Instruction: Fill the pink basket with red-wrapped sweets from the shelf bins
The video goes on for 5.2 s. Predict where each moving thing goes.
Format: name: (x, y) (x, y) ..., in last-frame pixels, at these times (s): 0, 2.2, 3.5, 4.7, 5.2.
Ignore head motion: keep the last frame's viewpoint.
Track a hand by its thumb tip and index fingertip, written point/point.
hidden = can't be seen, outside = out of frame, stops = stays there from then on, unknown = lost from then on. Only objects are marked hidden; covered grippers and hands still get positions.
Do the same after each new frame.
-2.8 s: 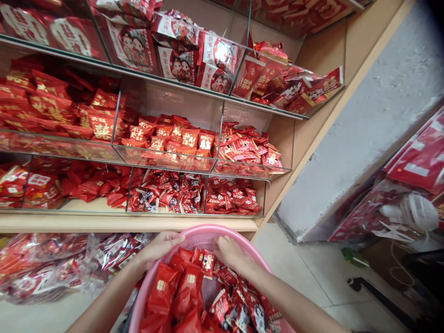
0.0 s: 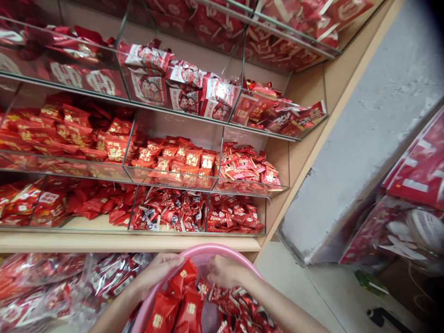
pink plastic basket: (208, 299) (210, 310) (214, 295) (213, 313) (213, 318)
small red and gold sweet packet: hidden hidden (230, 167) (220, 273) (211, 274)

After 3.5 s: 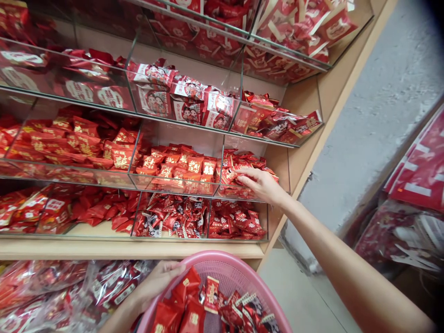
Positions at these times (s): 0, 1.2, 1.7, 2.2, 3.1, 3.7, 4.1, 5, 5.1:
pink plastic basket: (216, 303) (216, 322) (216, 327) (214, 329) (216, 304) (215, 305) (216, 310) (214, 325) (214, 324)
small red and gold sweet packet: (231, 174) (222, 281) (213, 282) (211, 288) (214, 295) stops
small red and gold sweet packet: hidden hidden hidden hidden hidden (231, 172) (244, 159) (221, 287) (221, 289)
right hand: (239, 177)/(233, 173) (222, 287)/(217, 277) (214, 290)/(215, 277) (210, 289)/(208, 284) (233, 174)/(220, 170) (236, 172)/(234, 172) (249, 164)/(248, 164) (225, 278)/(228, 286) (227, 275)/(231, 285)

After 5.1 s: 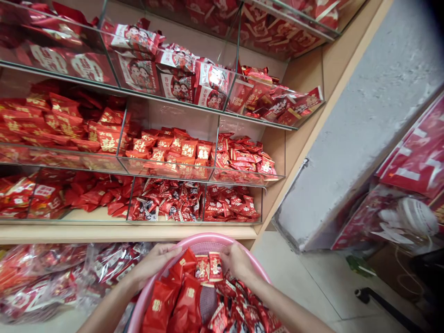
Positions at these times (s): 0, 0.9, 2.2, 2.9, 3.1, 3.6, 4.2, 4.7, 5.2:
pink plastic basket: (208, 295) (210, 274) (209, 293) (210, 301) (209, 300) (207, 299) (209, 278) (208, 272) (207, 274)
small red and gold sweet packet: (216, 266) (215, 266) (215, 267) (212, 262) (212, 260) (214, 257) (215, 267) stops
small red and gold sweet packet: hidden (237, 157) (223, 234) (213, 283) (209, 294) (208, 303) (208, 294) (207, 289) (207, 290)
right hand: (221, 254)/(225, 263) (232, 158)/(244, 156) (221, 217)/(221, 223) (218, 291)/(214, 278) (216, 292)/(211, 283) (213, 296)/(209, 289) (227, 149)/(233, 164) (224, 144)/(226, 149) (244, 143)/(244, 147)

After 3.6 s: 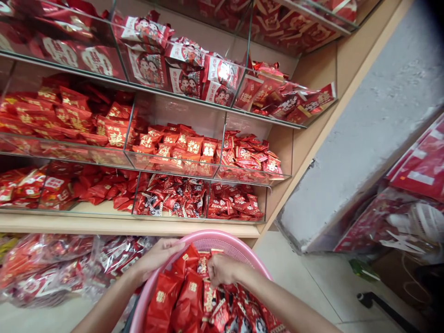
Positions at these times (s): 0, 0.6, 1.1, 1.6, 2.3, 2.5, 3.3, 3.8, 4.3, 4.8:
pink plastic basket: (210, 293) (211, 273) (210, 268) (210, 269) (209, 291) (209, 289) (208, 289) (211, 273) (209, 271) (211, 269)
small red and gold sweet packet: (216, 253) (218, 263) (217, 263) (216, 263) (219, 266) (219, 263) (217, 254) (217, 263) stops
small red and gold sweet packet: (210, 298) (210, 289) (210, 284) (209, 285) (211, 294) (211, 295) (208, 301) (209, 289) stops
small red and gold sweet packet: hidden hidden (233, 141) (239, 140) (216, 242) (214, 260) (203, 264) stops
right hand: (214, 291)/(211, 285) (233, 146)/(239, 161) (229, 141)/(231, 146) (251, 140)/(251, 144) (226, 246)/(229, 245) (220, 256)/(222, 257) (202, 275)/(205, 268) (239, 162)/(236, 164) (225, 154)/(234, 153) (225, 145)/(228, 157)

